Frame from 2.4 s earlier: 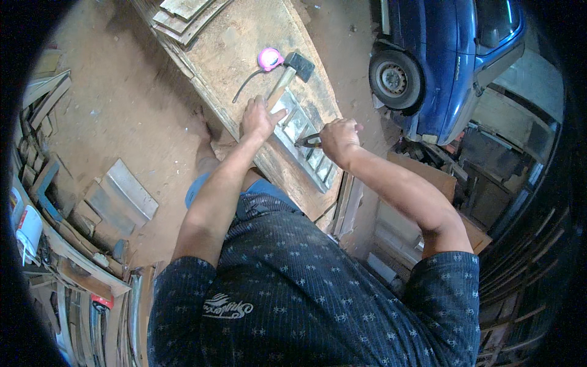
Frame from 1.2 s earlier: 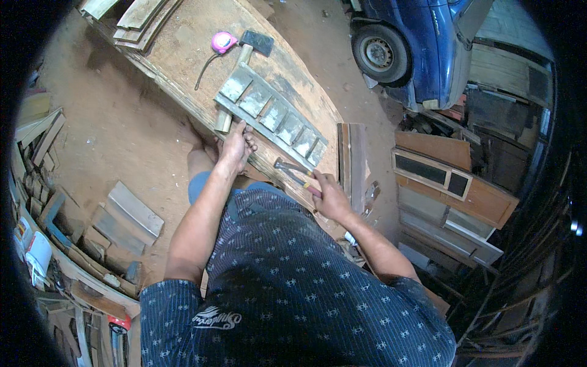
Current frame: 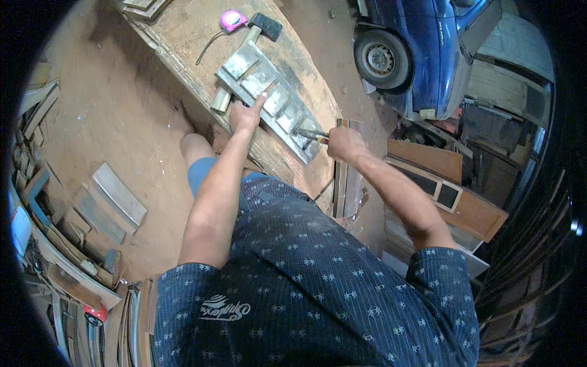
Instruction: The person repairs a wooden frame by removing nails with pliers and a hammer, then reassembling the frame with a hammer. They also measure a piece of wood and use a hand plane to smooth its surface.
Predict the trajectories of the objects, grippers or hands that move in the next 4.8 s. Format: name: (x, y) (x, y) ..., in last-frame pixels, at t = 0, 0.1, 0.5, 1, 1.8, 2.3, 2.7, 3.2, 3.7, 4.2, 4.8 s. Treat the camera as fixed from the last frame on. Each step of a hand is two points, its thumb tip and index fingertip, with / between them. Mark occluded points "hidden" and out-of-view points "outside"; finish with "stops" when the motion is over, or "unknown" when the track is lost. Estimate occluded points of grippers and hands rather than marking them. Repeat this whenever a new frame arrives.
red-handled pincer pliers: (316, 136) (316, 140) (299, 157) (314, 164) (321, 160) stops
gray wooden board with slanted notches: (271, 103) (272, 102) (269, 104) (286, 108) (284, 107) (274, 115) (346, 146) (359, 169) stops
left hand: (266, 97)/(246, 106) (266, 97)/(246, 105) (252, 107)/(250, 118) (263, 104)/(275, 112) (193, 114)/(203, 124) (159, 134)/(168, 141) (164, 122)/(172, 131) (167, 115)/(177, 122) (159, 116)/(191, 84) unknown
right hand: (327, 146)/(336, 146) (329, 150)/(336, 153) (300, 176)/(304, 171) (314, 180)/(329, 166) (276, 145)/(296, 105) (276, 131)/(270, 133) (339, 171)/(342, 172) (335, 190)/(352, 185) (238, 117)/(219, 110) (54, 148)/(51, 145) unknown

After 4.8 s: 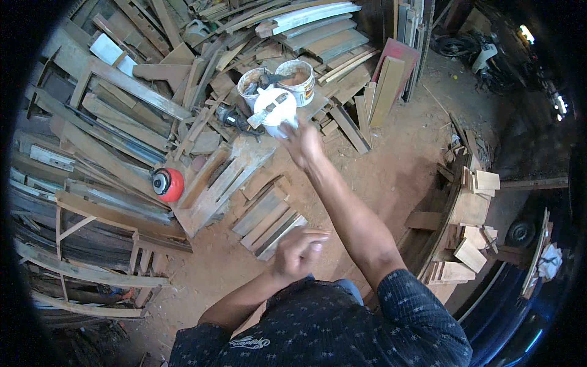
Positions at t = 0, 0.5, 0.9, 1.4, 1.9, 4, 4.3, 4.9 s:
gray painted board with a long recess: (280, 235) (280, 235) (280, 235) (280, 235) (280, 235) (251, 256) (247, 254) (247, 258)
left hand: (325, 243)/(329, 237) (334, 247)/(337, 248) (337, 260)/(335, 258) (276, 204)/(271, 202) (264, 287)/(263, 281) (200, 288)/(199, 279) (199, 290)/(198, 282) (199, 291)/(198, 284)
right hand: (303, 125)/(294, 125) (293, 150)/(282, 154) (360, 287)/(362, 287) (327, 348)/(326, 346) (269, 348)/(265, 348) (240, 280)/(237, 278) (235, 280)/(233, 278) (236, 282)/(231, 278)

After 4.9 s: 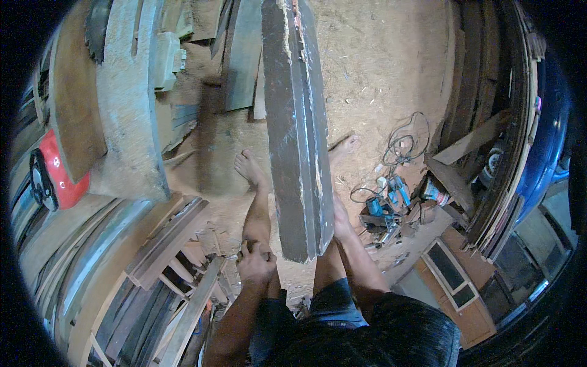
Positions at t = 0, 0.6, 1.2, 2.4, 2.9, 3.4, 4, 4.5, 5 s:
gray wooden board with slanted notches: (506, 229) (506, 229) (506, 229) (506, 229) (506, 229) (506, 229) (507, 226) (515, 222) (518, 214)
brown wooden frame boards: (501, 224) (501, 224) (501, 224) (501, 224) (501, 224) (501, 224) (504, 219) (513, 208) (511, 208)
gray painted board with a long recess: (298, 128) (304, 101) (296, 107) (328, 130) (302, 55) stops
left hand: (272, 257)/(259, 246) (267, 250)/(254, 240) (267, 249)/(252, 239) (259, 243)/(248, 233) (242, 233)/(234, 223) (345, 221)/(330, 206) (480, 234)/(471, 217) (521, 210)/(511, 207) (528, 205)/(516, 206)
right hand: (328, 191)/(308, 192) (318, 163)/(317, 156) (324, 164)/(306, 161) (350, 201)/(354, 192) (377, 150)/(383, 134) (487, 257)/(476, 256) (499, 245)/(492, 235) (506, 245)/(495, 238) (508, 261)/(497, 254)

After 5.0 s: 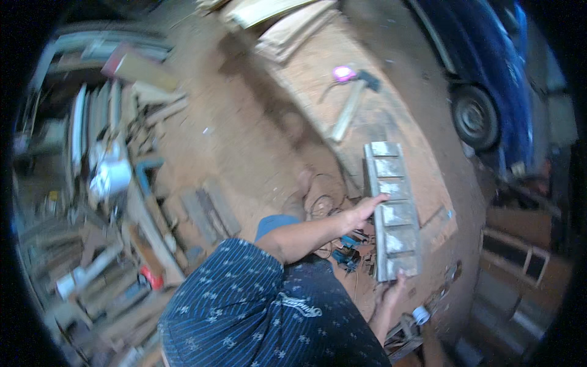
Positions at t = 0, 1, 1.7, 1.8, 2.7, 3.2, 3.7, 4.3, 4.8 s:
gray wooden board with slanted notches: (393, 210) (198, 215) (195, 223) stops
brown wooden frame boards: (374, 213) (212, 214) stops
weathered wooden piece with a square slot: hidden hidden hidden hidden (399, 278) (399, 278) (399, 278) (400, 274) (404, 299)
left hand: (388, 195)/(392, 201) (185, 252)/(189, 251) (231, 243)/(229, 243) (220, 237)/(218, 232) (255, 222)/(256, 214) (250, 253)/(247, 247) (312, 268)/(306, 261) (334, 299)/(327, 296) (343, 305)/(339, 302)
right hand: (399, 269)/(402, 262) (289, 283)/(290, 272) (355, 269)/(355, 269) (346, 271)/(346, 272) (314, 309)/(310, 310) (319, 324)/(317, 324) (372, 304)/(372, 305) (383, 282)/(387, 283) (388, 308)/(392, 307)

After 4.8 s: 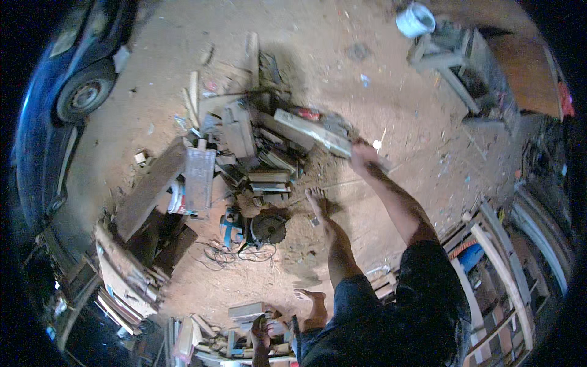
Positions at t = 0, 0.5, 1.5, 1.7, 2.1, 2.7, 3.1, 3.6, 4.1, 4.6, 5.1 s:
weathered wooden piece with a square slot: (323, 136) (230, 314) (183, 362) (165, 347) (139, 329) (123, 299) stops
pink tape measure: (119, 303) (119, 303) (119, 303) (119, 303) (119, 303) (119, 303) (121, 299) (130, 331) (120, 303) (111, 275) (111, 275)
left hand: (260, 320)/(262, 315) (279, 338)/(281, 334) (287, 347)/(291, 342) (276, 352)/(280, 348) (252, 358)/(255, 355) (204, 339)/(206, 336) (180, 340)/(183, 337) (149, 342)/(152, 337) (131, 316)/(134, 313) (134, 309)/(138, 307) (132, 310)/(136, 309)
right hand: (353, 158)/(356, 144) (332, 288)/(318, 296) (195, 363)/(200, 353) (172, 344)/(180, 340) (140, 327)/(146, 316) (131, 302)/(140, 299) (125, 304)/(118, 294) (131, 332)/(132, 329) (122, 311)/(121, 303) (112, 285)/(110, 276) (112, 285)/(109, 276)

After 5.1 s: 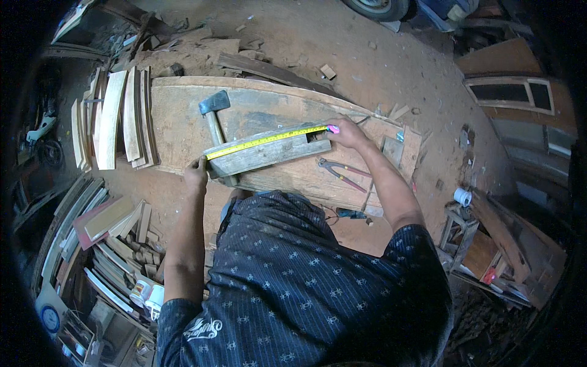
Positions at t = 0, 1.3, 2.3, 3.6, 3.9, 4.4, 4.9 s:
weathered wooden piece with a square slot: (267, 152) (266, 157) (314, 200) (179, 178) (191, 160) (199, 154) (201, 153)
pink tape measure: (333, 129) (366, 150) stops
wooden-handled hatchet hammer: (215, 127) hidden hidden (217, 136) (241, 129) (204, 108) (218, 118)
left hand: (204, 156)/(205, 159) (214, 242)/(217, 243) (184, 226)/(184, 227) (193, 202)/(163, 186) (207, 170)/(178, 155) (214, 169)/(184, 152) (216, 171)/(185, 154)
right hand: (327, 137)/(325, 124) (275, 152)/(275, 159) (327, 203)/(304, 193) (217, 142)/(224, 129) (251, 146)/(254, 133) (217, 124)/(223, 109) (224, 124)/(228, 122)

